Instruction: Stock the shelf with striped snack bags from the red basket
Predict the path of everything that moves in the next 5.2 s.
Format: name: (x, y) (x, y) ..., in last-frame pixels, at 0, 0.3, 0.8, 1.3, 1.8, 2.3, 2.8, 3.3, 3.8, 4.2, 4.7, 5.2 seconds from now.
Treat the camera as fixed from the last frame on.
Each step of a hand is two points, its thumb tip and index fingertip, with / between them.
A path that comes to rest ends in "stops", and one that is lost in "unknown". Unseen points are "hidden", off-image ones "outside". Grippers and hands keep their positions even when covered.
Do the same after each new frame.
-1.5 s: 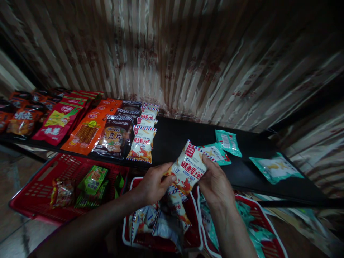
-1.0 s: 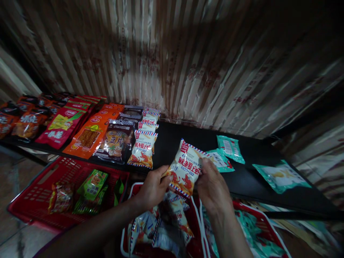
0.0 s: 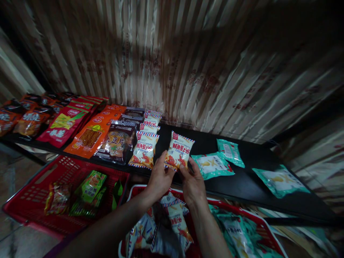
white striped shrimp snack bag: (179, 151) (178, 152) (179, 133) (171, 126) (168, 124) stops
white striped shrimp snack bag: hidden hidden hidden hidden hidden hidden hidden hidden (150, 206) (157, 220) (182, 175) (177, 165)
left hand: (173, 168)/(166, 151) (173, 169)/(166, 153) (175, 144)/(166, 135) (172, 133)/(166, 130) (169, 131)/(166, 129) (169, 131)/(169, 130) (170, 133)/(171, 132) (157, 192)/(163, 196) unknown
right hand: (181, 164)/(187, 157) (181, 164)/(187, 157) (179, 142)/(184, 137) (172, 133)/(175, 129) (171, 129)/(172, 126) (171, 129)/(174, 125) (173, 132)/(175, 127) (170, 183)/(168, 180) (140, 232)/(135, 211) (166, 222)/(158, 205) (198, 177)/(195, 169) (193, 173)/(190, 172)

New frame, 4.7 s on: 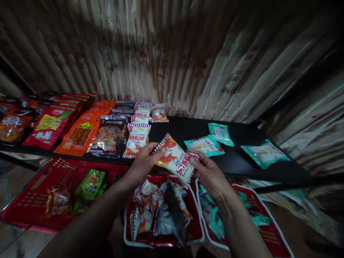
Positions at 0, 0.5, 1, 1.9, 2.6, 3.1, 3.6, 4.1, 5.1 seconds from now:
white striped shrimp snack bag: (175, 158) (169, 149) (184, 162) (184, 176) (161, 146) (157, 150) (159, 146) (158, 154) (178, 161)
left hand: (168, 149)/(167, 149) (161, 138)/(162, 135) (169, 155)/(169, 148) (188, 174)/(185, 162) (152, 134)/(155, 135) (139, 128)/(149, 133) (143, 132)/(153, 141) (145, 131)/(152, 139) (177, 170)/(174, 155)
right hand: (189, 158)/(187, 152) (183, 154)/(182, 154) (202, 154)/(201, 151) (191, 163)/(193, 147) (164, 163)/(167, 162) (159, 169)/(160, 164) (159, 167)/(160, 164) (155, 170)/(160, 161) (189, 149)/(186, 148)

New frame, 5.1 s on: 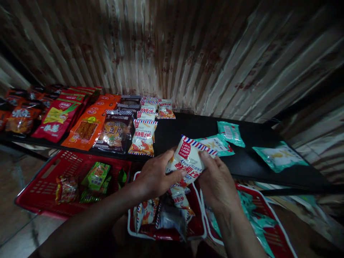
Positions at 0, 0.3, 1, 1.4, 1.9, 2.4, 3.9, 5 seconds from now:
white striped shrimp snack bag: (188, 162) (197, 163) (192, 166) (180, 153) (170, 146) (182, 144) (174, 146) (185, 142)
right hand: (201, 150)/(197, 148) (209, 150)/(209, 150) (204, 151)/(205, 153) (198, 154)/(192, 145) (182, 158)/(182, 152) (193, 155)/(192, 152) (180, 167)/(178, 166) (190, 166)/(196, 153)

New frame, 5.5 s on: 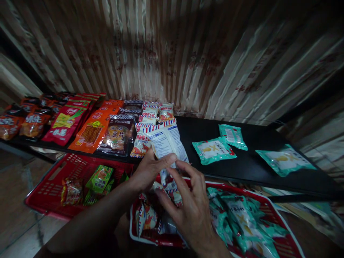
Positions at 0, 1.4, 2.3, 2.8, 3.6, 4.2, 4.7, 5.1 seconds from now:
white striped shrimp snack bag: (168, 148) (191, 184) (171, 158) (167, 149) (169, 151) (166, 151) (167, 149) (169, 150)
left hand: (176, 156)/(175, 148) (192, 195)/(193, 179) (167, 145)/(169, 144) (159, 138)/(161, 136) (163, 141)/(164, 140) (169, 147)/(167, 142) (171, 148)/(167, 139) (167, 146)/(169, 144)
right hand: (166, 187)/(169, 170) (204, 160)/(201, 162) (204, 156)/(200, 150) (180, 165)/(179, 164) (180, 166)/(180, 167) (178, 177)/(174, 160) (171, 179)/(172, 157) (163, 181)/(178, 152)

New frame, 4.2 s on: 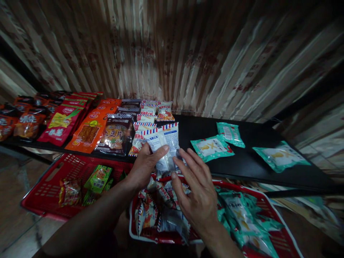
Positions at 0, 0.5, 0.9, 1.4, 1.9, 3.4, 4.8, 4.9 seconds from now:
white striped shrimp snack bag: (164, 149) (166, 147) (168, 148) (177, 155) (183, 149) (187, 147) (168, 117) (167, 117)
left hand: (168, 145)/(165, 140) (170, 146)/(166, 137) (165, 144)/(168, 142) (161, 144)/(169, 138) (171, 151)/(170, 143) (175, 157)/(175, 153) (169, 132)/(164, 124) (170, 133)/(164, 124)
right hand: (177, 175)/(173, 158) (170, 177)/(171, 156) (162, 180)/(177, 150) (168, 171)/(186, 146) (190, 159)/(190, 147) (193, 155)/(192, 148) (172, 122)/(174, 116) (171, 122)/(173, 116)

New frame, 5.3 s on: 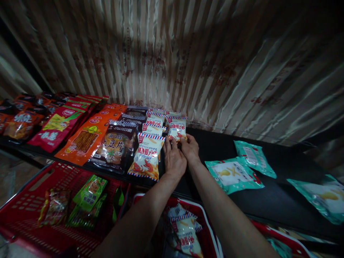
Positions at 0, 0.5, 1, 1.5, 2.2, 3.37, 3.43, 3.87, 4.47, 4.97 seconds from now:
white striped shrimp snack bag: hidden hidden hidden hidden hidden outside outside outside (143, 257) hidden
left hand: (178, 151)/(173, 139) (177, 151)/(174, 139) (177, 151)/(173, 140) (178, 152)/(173, 139) (177, 151)/(171, 139) (177, 154)/(174, 142) (178, 157)/(177, 146) (160, 222)/(173, 220) (149, 224)/(154, 223) (161, 196)/(177, 207)
right hand: (182, 138)/(183, 134) (182, 137)/(183, 134) (181, 136)/(183, 134) (191, 126)/(184, 133) (185, 128)/(182, 130) (192, 196)/(187, 189) (185, 207)/(179, 203) (154, 235)/(154, 238) (142, 244)/(140, 245) (213, 239)/(212, 228)

